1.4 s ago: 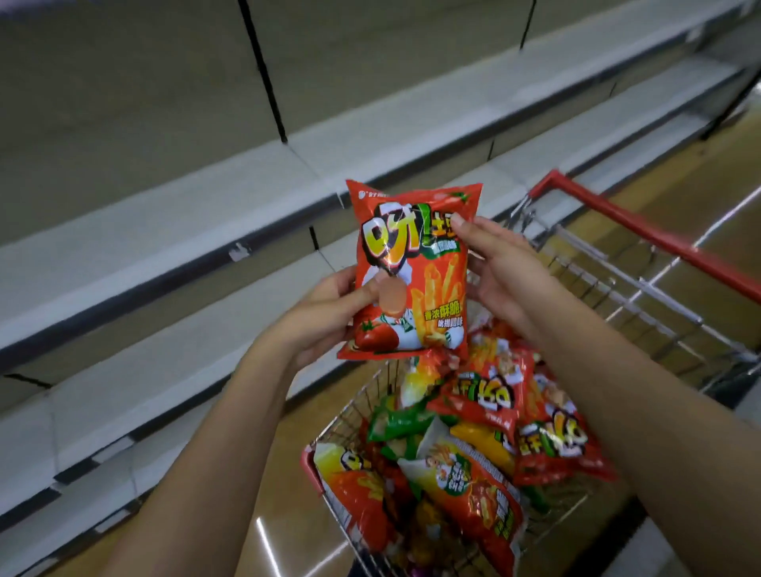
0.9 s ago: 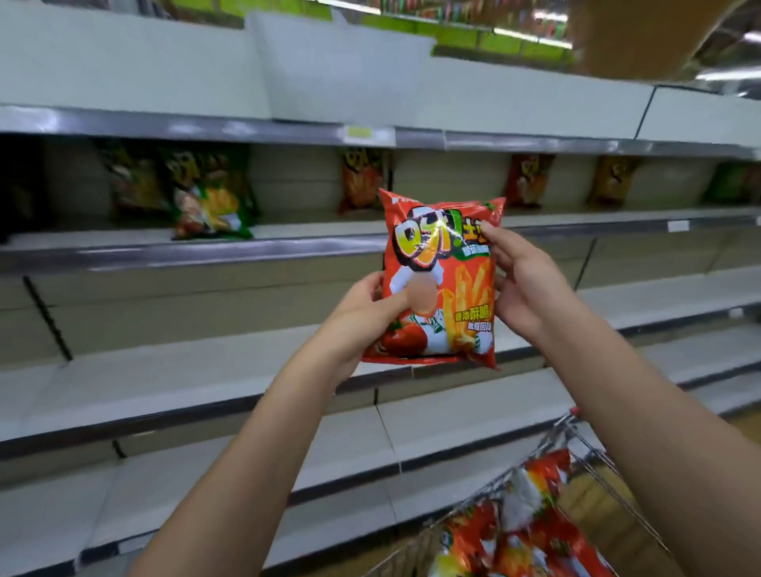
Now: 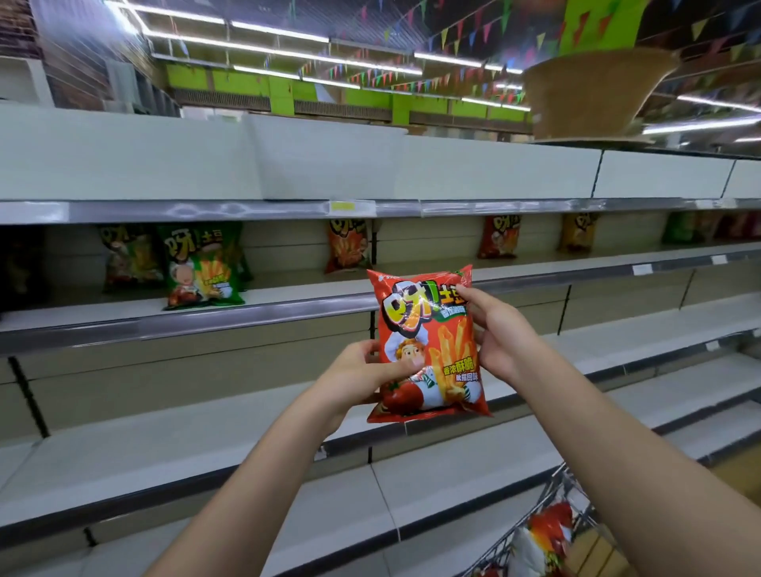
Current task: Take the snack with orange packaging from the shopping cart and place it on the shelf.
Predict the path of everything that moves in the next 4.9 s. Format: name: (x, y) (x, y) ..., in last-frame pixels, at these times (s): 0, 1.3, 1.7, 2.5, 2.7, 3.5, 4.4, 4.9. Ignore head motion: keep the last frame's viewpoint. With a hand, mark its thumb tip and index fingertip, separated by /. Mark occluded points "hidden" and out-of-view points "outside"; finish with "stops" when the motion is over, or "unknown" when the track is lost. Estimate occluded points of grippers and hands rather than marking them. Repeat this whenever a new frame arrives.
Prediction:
red-orange tomato snack bag: (426, 345) (503, 320) (456, 291) (592, 268) (604, 258) (546, 238) (513, 234) (520, 236)
left hand: (426, 361)/(407, 348) (510, 326)/(479, 321) (463, 300)/(441, 296) (616, 280)/(577, 276) (620, 291)/(598, 282) (550, 262)/(531, 256) (512, 258)/(494, 251) (524, 257)/(500, 250)
right hand: (451, 288)/(445, 297) (515, 277)/(503, 285) (470, 251)/(460, 259) (604, 239)/(598, 243) (622, 233)/(607, 239) (559, 223)/(556, 222) (529, 221)/(528, 218) (534, 220)/(524, 218)

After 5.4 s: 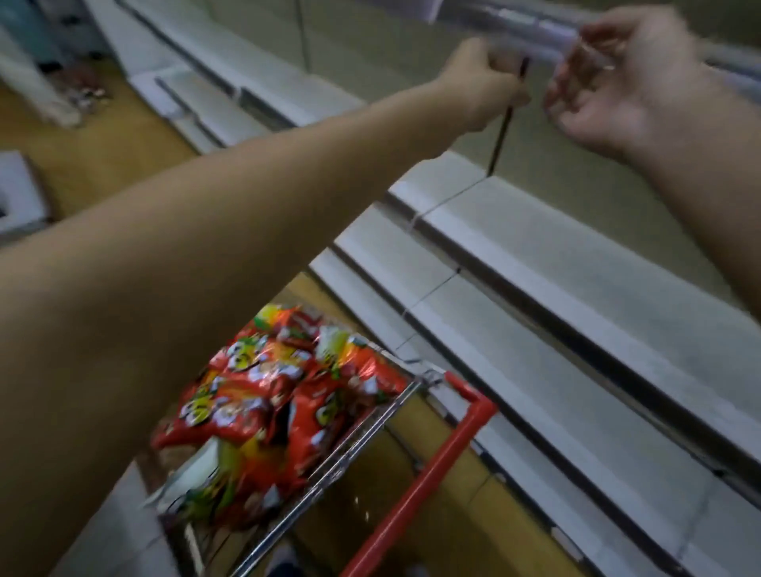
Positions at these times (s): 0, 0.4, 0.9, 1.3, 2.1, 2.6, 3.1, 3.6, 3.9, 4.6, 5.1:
red-orange tomato snack bag: (262, 363) (262, 363) (263, 357) (238, 342) (299, 237) outside outside outside outside outside outside
left hand: (529, 86)/(519, 72) (274, 292)/(275, 290) (261, 351)/(239, 335) (228, 327)/(239, 305) (271, 274)/(287, 260) (520, 89)/(552, 63) outside outside outside outside outside
right hand: (580, 43)/(591, 43) (287, 276)/(283, 278) (292, 354)/(301, 353) (268, 318)/(282, 325) (337, 205)/(344, 209) outside outside outside outside outside outside

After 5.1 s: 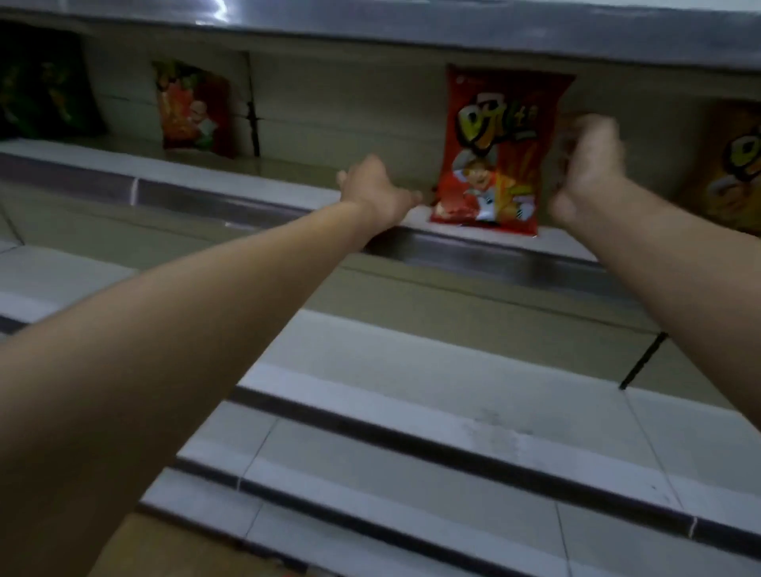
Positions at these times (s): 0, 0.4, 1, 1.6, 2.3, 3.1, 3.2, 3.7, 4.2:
red-orange tomato snack bag: outside outside outside outside outside (37, 490) (61, 445) (272, 129) (359, 169)
left hand: (425, 188)/(389, 179) (204, 340)/(191, 324) outside outside outside outside/(57, 509) (29, 534)/(90, 473) (253, 211)/(264, 180) (342, 209)/(340, 199)
right hand: (568, 122)/(572, 124) (292, 296)/(279, 294) outside outside outside (99, 430)/(127, 421) (116, 381)/(159, 375) (369, 20)/(369, 66) (399, 111)/(412, 120)

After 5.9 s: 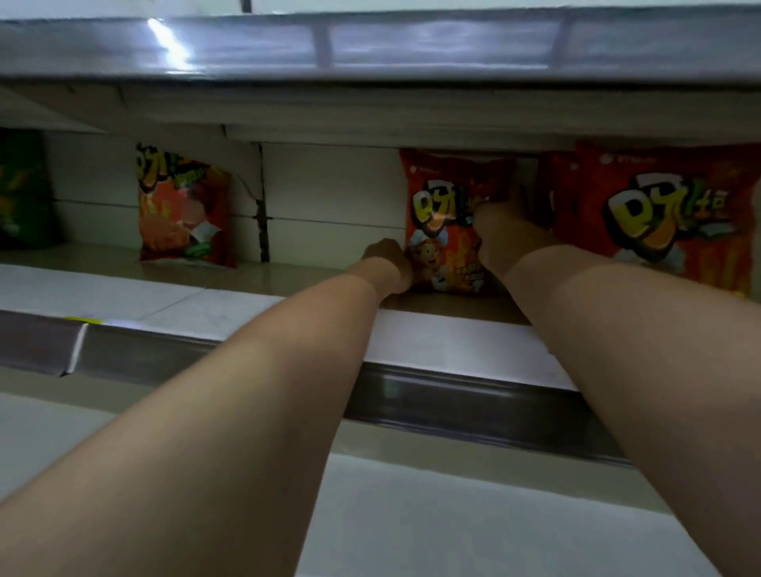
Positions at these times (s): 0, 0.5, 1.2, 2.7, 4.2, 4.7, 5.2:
red-orange tomato snack bag: (454, 224) (443, 228) hidden (438, 216) stops
orange and white kimchi snack bag: outside outside outside hidden outside (137, 209) (129, 205)
left hand: (424, 266)/(402, 256) (358, 212)/(338, 219) outside unknown
right hand: (475, 183)/(493, 175) (455, 189)/(430, 195) outside unknown

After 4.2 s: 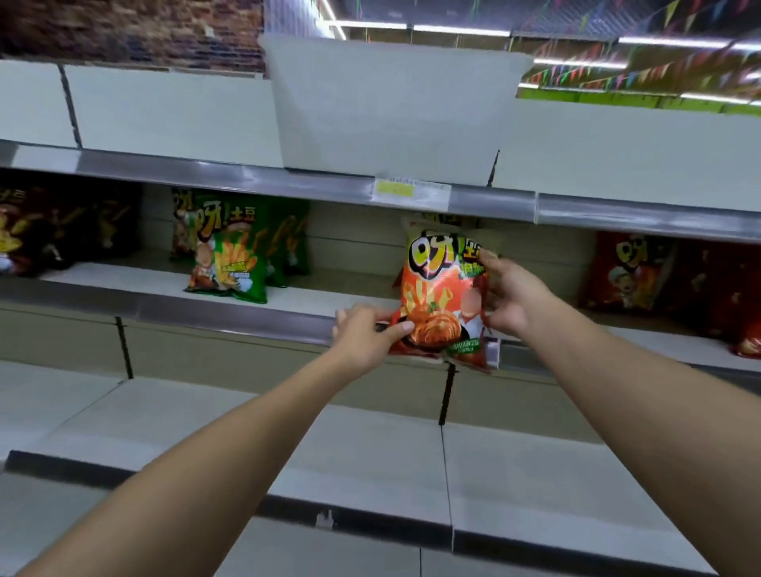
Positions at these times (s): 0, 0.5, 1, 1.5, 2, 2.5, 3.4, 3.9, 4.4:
orange and white kimchi snack bag: (442, 295) (433, 259) (434, 257) (440, 262) stops
left hand: (412, 317)/(403, 316) (412, 285)/(399, 284) (415, 289)/(401, 286) (428, 312)/(419, 307) outside outside outside outside outside
right hand: (474, 259)/(467, 266) (453, 231)/(453, 235) (456, 228)/(450, 234) (478, 280)/(474, 282) outside outside outside outside outside

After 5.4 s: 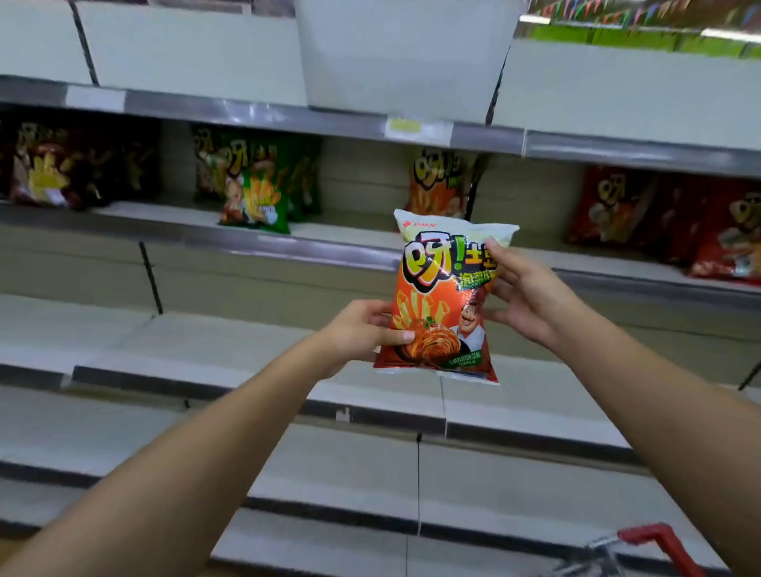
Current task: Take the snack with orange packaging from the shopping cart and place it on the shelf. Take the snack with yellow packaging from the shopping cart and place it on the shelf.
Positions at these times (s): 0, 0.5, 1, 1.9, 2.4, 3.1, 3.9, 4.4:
orange and white kimchi snack bag: (444, 297) (445, 211) (442, 204) hidden hidden hidden (453, 231) (453, 231)
yellow snack bag: outside outside outside outside outside outside (560, 509) (698, 494)
left hand: (415, 337)/(411, 317) (418, 234)/(416, 234) (425, 231)/(407, 221) (451, 392)/(444, 396) outside outside outside/(516, 541) (621, 558)/(614, 527)
right hand: (480, 242)/(470, 251) (470, 178)/(469, 185) (462, 167)/(465, 171) (518, 364)/(510, 362) outside outside (602, 470)/(570, 468) (749, 429)/(692, 432)

